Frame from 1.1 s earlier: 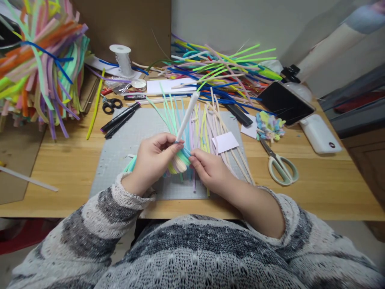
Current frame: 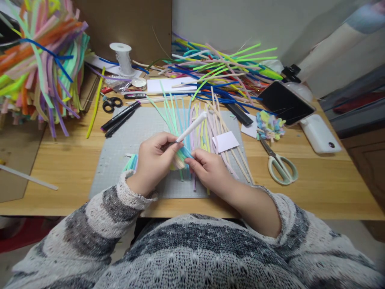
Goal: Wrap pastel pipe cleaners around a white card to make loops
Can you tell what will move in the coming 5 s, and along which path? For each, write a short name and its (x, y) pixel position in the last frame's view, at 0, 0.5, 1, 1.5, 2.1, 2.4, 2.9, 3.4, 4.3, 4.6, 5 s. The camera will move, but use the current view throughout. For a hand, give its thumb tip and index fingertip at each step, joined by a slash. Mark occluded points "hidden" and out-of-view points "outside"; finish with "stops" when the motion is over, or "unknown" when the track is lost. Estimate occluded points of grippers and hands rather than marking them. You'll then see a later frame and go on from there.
white stem with pastel pipe cleaner loops: (177, 155) (178, 156) (178, 157) (183, 157) (179, 160) (180, 164) (179, 169) (177, 169) (178, 169) (177, 164) (167, 153)
left hand: (180, 144)/(180, 145) (182, 146)/(183, 145) (183, 146)/(184, 143) (188, 151)/(189, 143) (189, 152)/(189, 150) (190, 156)/(190, 155) (191, 160)/(192, 162) (191, 164)/(191, 167) (194, 160)/(191, 167) (187, 151)/(184, 156) (173, 140)/(170, 146)
right hand: (186, 161)/(193, 169) (186, 160)/(189, 161) (184, 166)/(188, 164) (194, 152)/(191, 160) (192, 158)/(188, 157) (195, 150)/(195, 152) (193, 150)/(194, 154) (187, 160)/(190, 161) (191, 154)/(194, 159) (183, 165)/(185, 167) (197, 150)/(191, 150)

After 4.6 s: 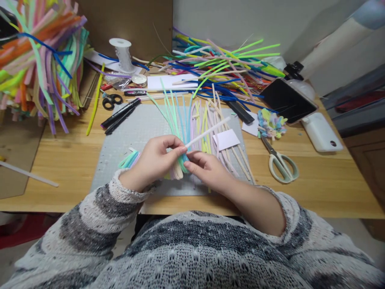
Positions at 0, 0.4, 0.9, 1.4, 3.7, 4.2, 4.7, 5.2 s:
white stem with pastel pipe cleaner loops: (177, 161) (167, 150) (164, 161) (164, 158) (165, 157) (165, 156) (166, 158) (172, 160)
lilac pipe cleaner: hidden hidden hidden (209, 152) (279, 170) (248, 127) (294, 93) (182, 153)
pale yellow pipe cleaner: (207, 156) (207, 156) (207, 156) (207, 156) (245, 180) (210, 153) (199, 153) (199, 153)
left hand: (187, 149)/(184, 154) (174, 137)/(171, 143) (176, 150)/(175, 153) (176, 146)/(174, 148) (175, 144)/(174, 144) (173, 143)/(173, 143) (175, 145)/(175, 146) (178, 147)/(179, 146)
right hand: (184, 163)/(186, 164) (197, 147)/(191, 148) (200, 161)/(196, 168) (203, 155)/(195, 159) (256, 176)/(254, 184) (218, 136)/(209, 140) (298, 106)/(278, 96) (183, 152)/(183, 152)

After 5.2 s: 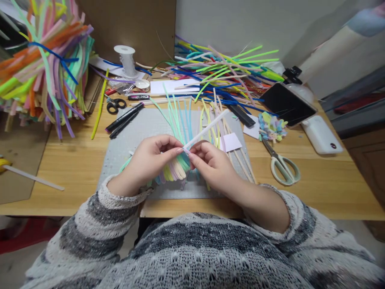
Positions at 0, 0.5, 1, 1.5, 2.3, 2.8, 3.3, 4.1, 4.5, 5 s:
white stem with pastel pipe cleaner loops: (177, 164) (177, 165) (178, 166) (177, 167) (183, 166) (185, 168) (186, 173) (186, 169) (185, 169) (180, 170)
lilac pipe cleaner: (187, 157) (187, 159) (188, 159) (190, 160) (219, 158) (224, 156) (222, 153) (222, 138) (199, 132) (198, 126)
left hand: (183, 150)/(183, 150) (187, 152)/(186, 152) (187, 154)/(185, 155) (188, 155)/(184, 156) (182, 162)/(184, 164) (183, 165)/(189, 169) (184, 172)/(189, 175) (184, 165)/(190, 169) (186, 162)/(189, 165) (184, 162)/(184, 163)
right hand: (188, 156)/(188, 156) (188, 156)/(189, 158) (189, 158)/(190, 162) (188, 158)/(187, 158) (198, 176)/(189, 170) (197, 178)/(185, 171) (197, 185)/(187, 171) (194, 167)/(189, 167) (193, 167)/(187, 167) (192, 171)/(182, 169)

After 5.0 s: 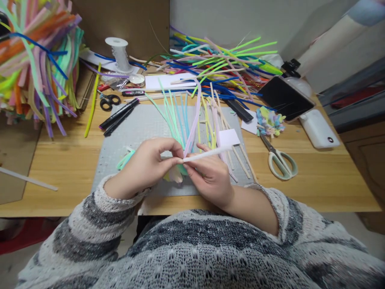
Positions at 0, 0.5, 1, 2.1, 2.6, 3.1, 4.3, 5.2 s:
lilac pipe cleaner: (194, 122) (168, 117) (169, 120) (170, 121) (171, 118) (167, 91) (160, 122) (151, 103)
left hand: (181, 159)/(180, 160) (182, 157)/(179, 159) (186, 157)/(181, 158) (184, 156)/(182, 159) (183, 158)/(181, 160) (186, 156)/(184, 159) (187, 154)/(186, 154) (188, 151)/(186, 155)
right hand: (188, 167)/(178, 166) (185, 162)/(180, 162) (185, 152)/(185, 157) (185, 157)/(186, 157) (183, 157)/(186, 155) (187, 152)/(188, 153) (187, 154)/(190, 154) (186, 157)/(190, 156)

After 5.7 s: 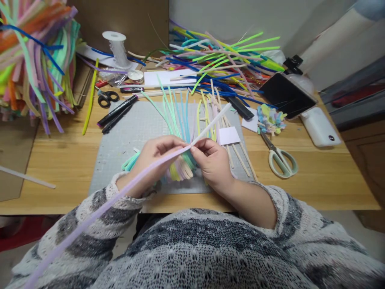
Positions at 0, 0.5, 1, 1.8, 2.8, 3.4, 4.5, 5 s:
white stem with pastel pipe cleaner loops: (181, 162) (177, 166) (175, 166) (176, 168) (176, 158) (167, 148) (177, 163) (176, 167)
lilac pipe cleaner: (114, 200) (178, 218) (177, 218) (177, 219) (179, 216) (231, 156) (203, 188) (197, 192)
left hand: (188, 149)/(189, 151) (190, 151)/(184, 150) (190, 153)/(184, 151) (190, 154)/(184, 153) (183, 147)/(182, 148) (174, 132)/(169, 131) (188, 153)/(187, 157) (187, 157)/(183, 163)
right hand: (189, 148)/(192, 150) (185, 151)/(188, 153) (186, 153)/(186, 154) (186, 155)/(190, 157) (182, 156)/(188, 142) (211, 144)/(198, 133) (188, 150)/(189, 150) (185, 159)/(189, 158)

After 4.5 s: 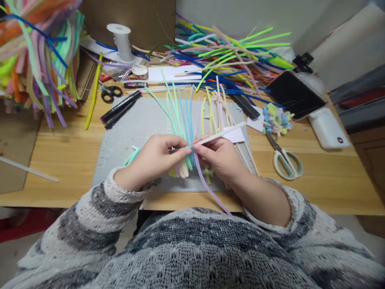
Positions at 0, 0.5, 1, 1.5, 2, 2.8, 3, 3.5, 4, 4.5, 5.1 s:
white stem with pastel pipe cleaner loops: (180, 161) (179, 165) (179, 167) (181, 166) (181, 167) (182, 161) (180, 162) (179, 163) (178, 165) (176, 170) (177, 162)
lilac pipe cleaner: (206, 187) (200, 191) (199, 192) (199, 191) (201, 190) (207, 187) (206, 187) (203, 187) (200, 189) (201, 192) (212, 188)
left hand: (192, 151)/(191, 155) (191, 155)/(186, 161) (191, 159)/(187, 164) (189, 158)/(186, 161) (188, 160)/(192, 159) (190, 154)/(190, 154) (190, 155)/(189, 157) (188, 155)/(186, 159) (188, 157)/(185, 160) (191, 161)/(187, 164) (189, 150)/(186, 153)
right hand: (193, 148)/(193, 147) (189, 156)/(193, 156) (191, 153)/(196, 155) (194, 153)/(198, 153) (192, 151)/(197, 153) (195, 146)/(198, 150) (190, 151)/(195, 150) (189, 153)/(193, 156) (189, 156)/(192, 161) (188, 160)/(195, 164) (187, 159)/(187, 157)

